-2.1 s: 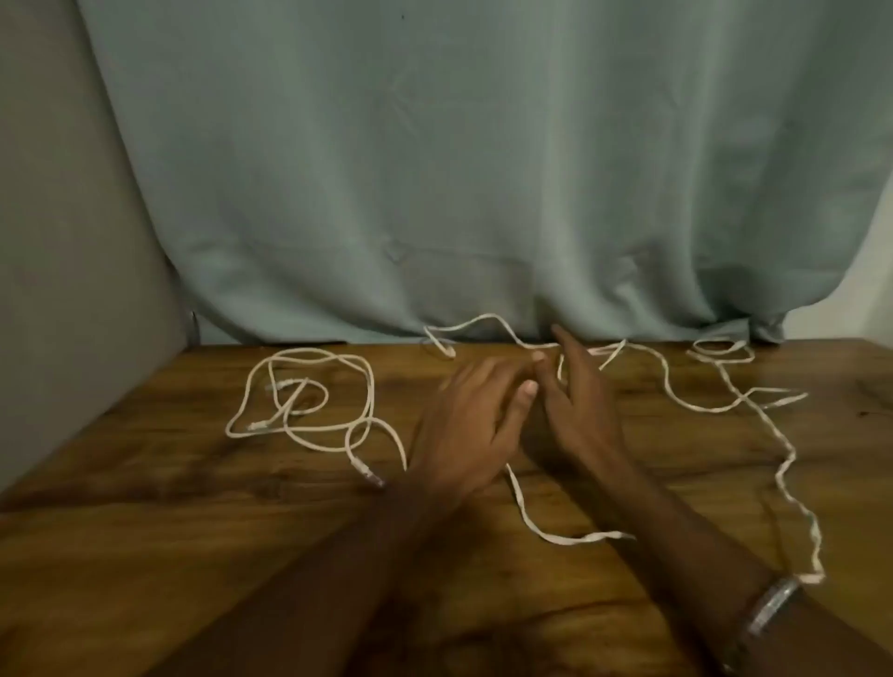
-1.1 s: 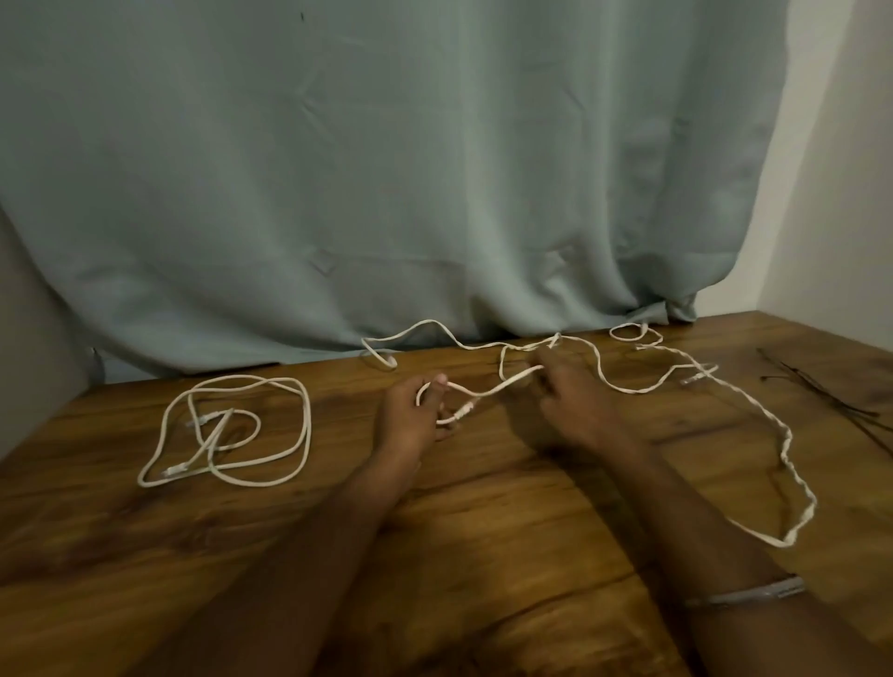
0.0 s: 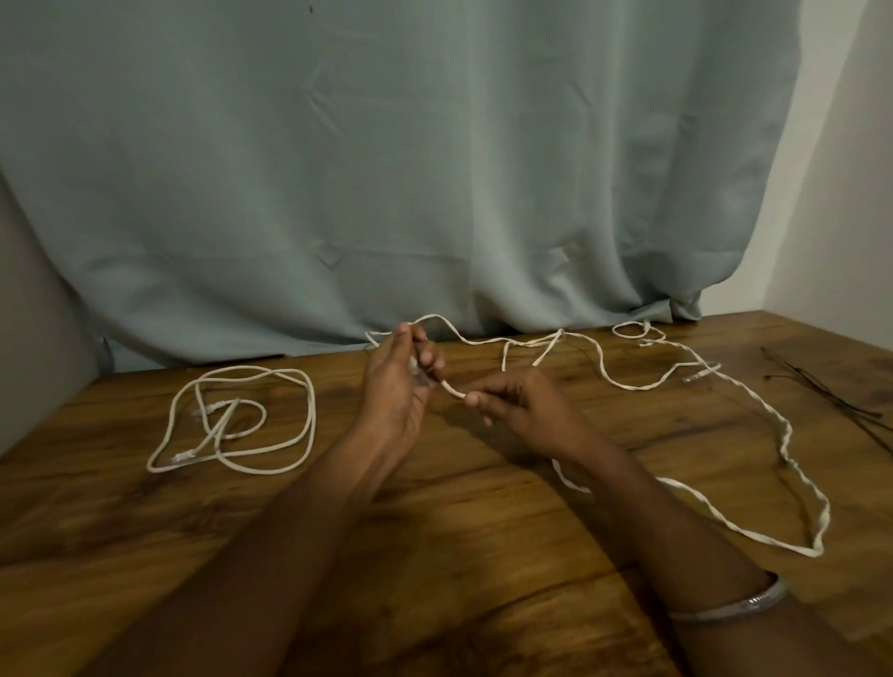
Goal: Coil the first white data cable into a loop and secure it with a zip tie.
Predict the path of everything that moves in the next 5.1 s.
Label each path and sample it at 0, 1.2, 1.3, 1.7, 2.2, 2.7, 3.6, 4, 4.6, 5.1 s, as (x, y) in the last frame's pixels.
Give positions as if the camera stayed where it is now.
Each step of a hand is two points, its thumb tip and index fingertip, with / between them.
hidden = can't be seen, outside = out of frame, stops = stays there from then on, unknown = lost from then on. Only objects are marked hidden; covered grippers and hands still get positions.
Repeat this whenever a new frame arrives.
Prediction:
white twisted data cable: (781, 544) (728, 484) (712, 471) (646, 454) (485, 430) (486, 443) (460, 411) (472, 432) (495, 403) (498, 390)
left hand: (406, 325)/(429, 335) (429, 343)/(435, 367) (418, 338)/(431, 362) (427, 339)/(446, 363) (486, 391)/(488, 431) (501, 401)/(496, 437) (461, 350)/(481, 372) (488, 387)/(495, 419) (484, 340)/(478, 386) (473, 330)/(481, 378)
right hand: (470, 399)/(457, 401) (491, 401)/(484, 407) (489, 421)/(489, 429) (442, 441)/(460, 450) (488, 439)/(490, 432) (515, 424)/(532, 441) (460, 456)/(485, 465) (492, 436)/(499, 400) (494, 378)/(473, 384) (494, 364)/(475, 374)

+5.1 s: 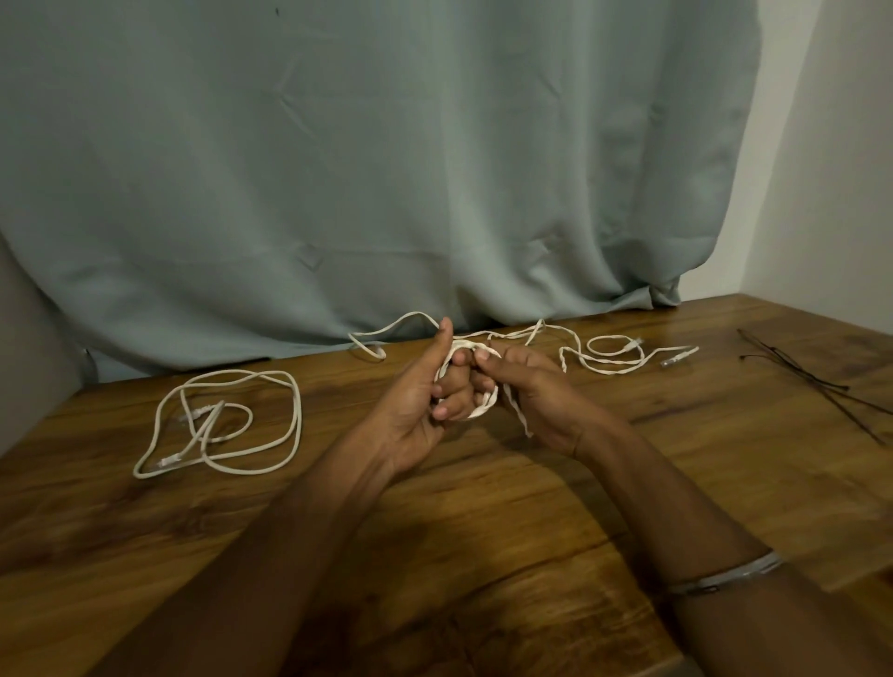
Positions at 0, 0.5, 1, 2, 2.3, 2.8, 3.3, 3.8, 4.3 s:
white twisted data cable: (472, 377) (390, 350) (446, 379) (478, 407) (481, 396) (473, 385) (378, 338) (440, 407) (464, 393)
left hand: (449, 322)/(459, 368) (352, 320)/(371, 340) (453, 355)/(468, 373) (484, 351)/(489, 382) (475, 350)/(495, 382) (457, 336)/(459, 366) (346, 309)/(351, 322) (446, 361)/(466, 393) (451, 338)/(457, 380)
right hand: (472, 354)/(454, 364) (480, 364)/(467, 351) (449, 432)/(454, 423) (471, 379)/(470, 387) (469, 369)/(465, 379) (481, 359)/(471, 350) (492, 365)/(482, 358) (452, 386)/(450, 395) (479, 361)/(467, 366)

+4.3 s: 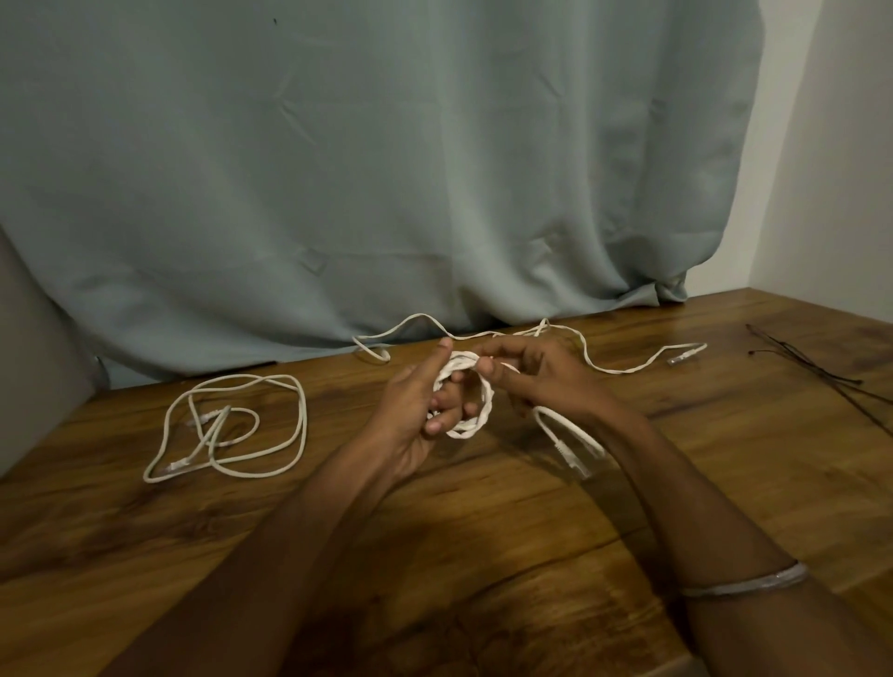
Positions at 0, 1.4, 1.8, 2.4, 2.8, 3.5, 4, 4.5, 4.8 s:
white twisted data cable: (465, 395) (385, 352) (424, 357) (451, 385) (463, 450) (427, 369) (421, 359) (438, 362) (430, 361)
left hand: (451, 340)/(458, 382) (361, 318)/(363, 338) (433, 332)/(445, 357) (466, 380)/(456, 411) (489, 403)/(476, 446) (409, 329)/(411, 351) (393, 322)/(404, 348) (417, 321)/(449, 353) (447, 340)/(454, 358)
right hand: (479, 363)/(467, 368) (495, 358)/(495, 361) (449, 420)/(447, 413) (482, 410)/(472, 384) (491, 393)/(490, 378) (474, 377)/(475, 380) (453, 390)/(433, 382) (441, 401)/(440, 389) (430, 407)/(437, 394)

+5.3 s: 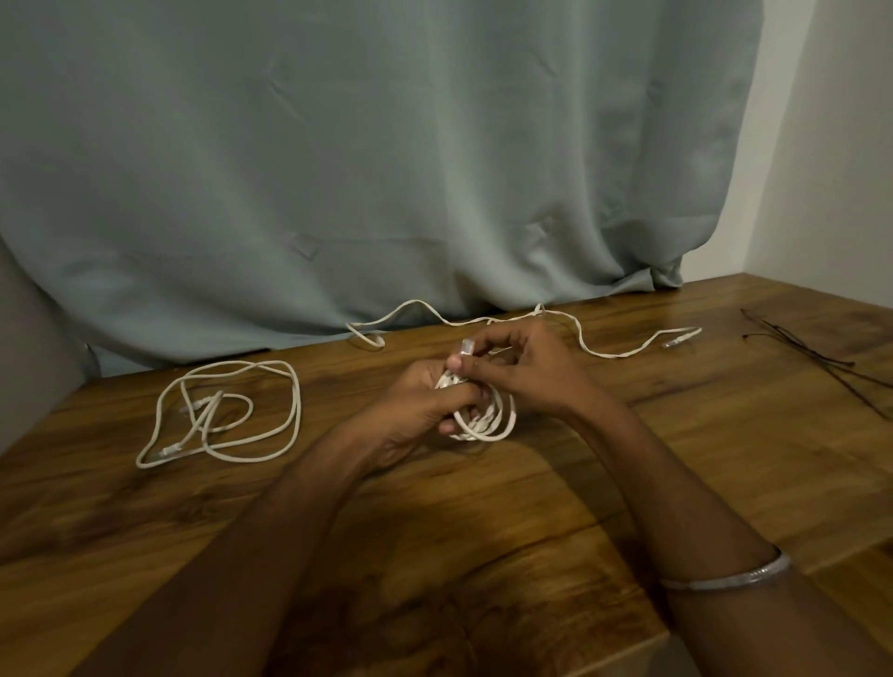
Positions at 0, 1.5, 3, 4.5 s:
white twisted data cable: (479, 408) (507, 392) (662, 385) (478, 389)
black zip tie: (801, 349) (801, 349) (779, 313) (500, 306)
left hand: (483, 396)/(491, 405) (494, 365)/(503, 373) (644, 359)/(649, 373) (456, 367)/(466, 369)
right hand: (454, 360)/(459, 358) (497, 362)/(490, 359) (784, 332)/(779, 329) (554, 293)/(548, 295)

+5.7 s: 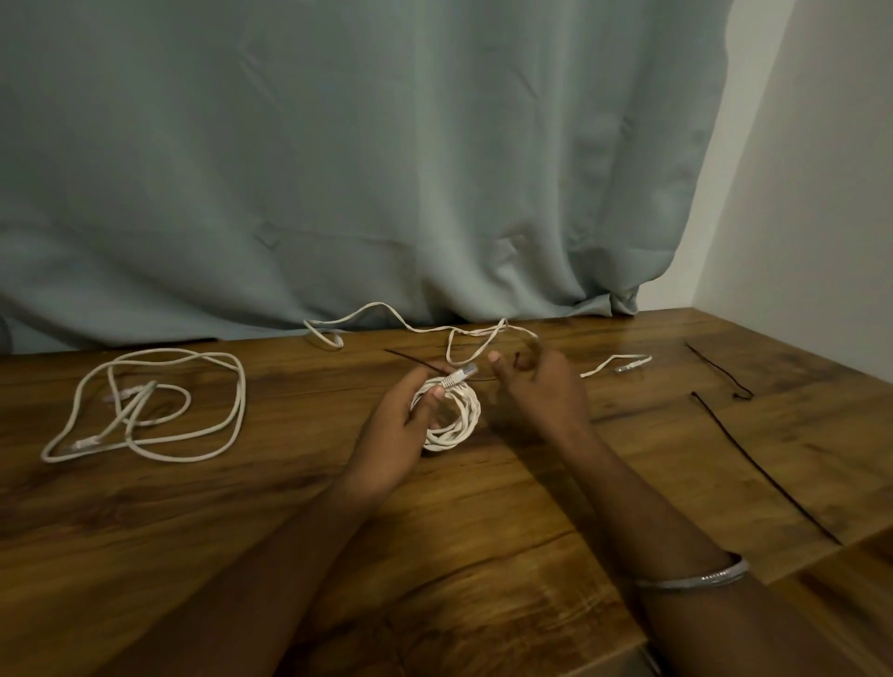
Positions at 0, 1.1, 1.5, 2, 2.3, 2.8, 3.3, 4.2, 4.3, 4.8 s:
white twisted data cable: (448, 412) (409, 388) (420, 378) (416, 387) (395, 387) (415, 398) (405, 393) (443, 422) (444, 416) (441, 425)
black zip tie: (481, 374) (549, 391) (537, 390) (539, 400) (420, 398) (464, 429) (396, 416) (453, 371) (459, 363) (459, 350)
left hand: (439, 386)/(459, 371) (398, 368)/(398, 363) (418, 369)/(419, 365) (420, 369)/(432, 362) (388, 369)/(395, 357) (412, 380)/(418, 364) (407, 383)/(413, 364) (448, 402)/(457, 390) (444, 399)/(447, 389) (440, 366)/(454, 384)
right hand: (488, 347)/(509, 342) (428, 401)/(435, 400) (438, 405)/(447, 406) (426, 395)/(435, 396) (421, 395)/(419, 404) (424, 392)/(422, 413) (413, 438)/(394, 398) (440, 358)/(440, 364) (451, 351)/(446, 356) (446, 355)/(444, 353)

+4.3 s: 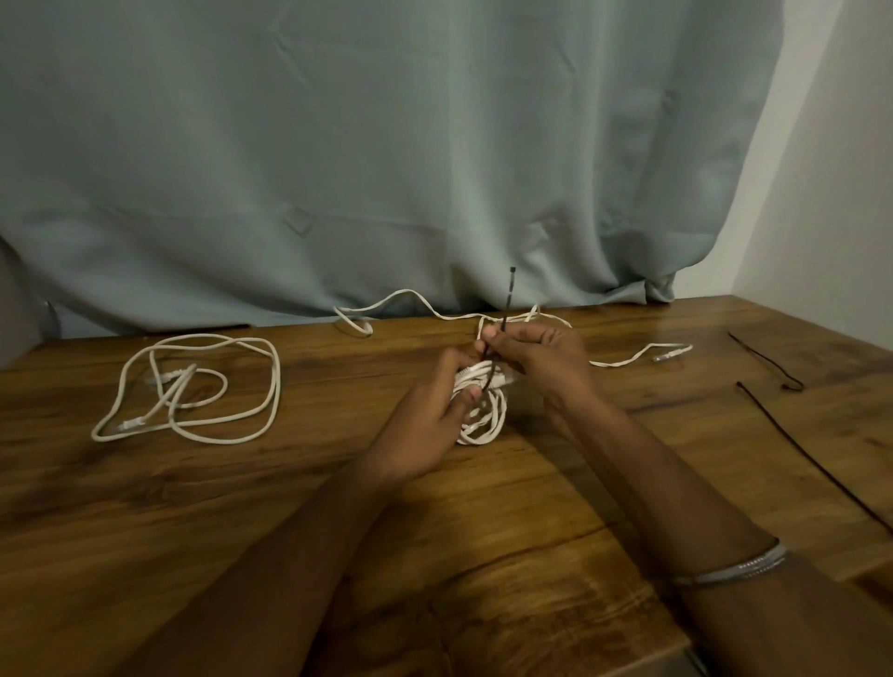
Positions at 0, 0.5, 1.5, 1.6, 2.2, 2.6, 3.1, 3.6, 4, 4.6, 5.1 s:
black zip tie: (495, 349) (496, 335) (496, 332) (488, 340) (516, 369) (501, 407) (498, 399) (501, 402) (501, 402) (499, 408) (502, 399)
left hand: (480, 385)/(483, 375) (477, 351)/(490, 370) (488, 377)/(497, 352) (482, 375)/(488, 346) (487, 376)/(482, 382) (473, 375)/(474, 376) (472, 381)/(475, 368) (472, 380)/(477, 367) (474, 380)/(479, 366) (473, 376)/(477, 356) (486, 379)/(493, 364)
right hand: (487, 336)/(480, 342) (481, 341)/(479, 338) (479, 337)/(478, 330) (473, 341)/(472, 333) (542, 270)/(537, 254) (484, 336)/(490, 329) (489, 325)/(487, 316) (486, 330)/(484, 322) (486, 329)/(484, 321) (474, 351)/(475, 345) (483, 343)/(482, 335)

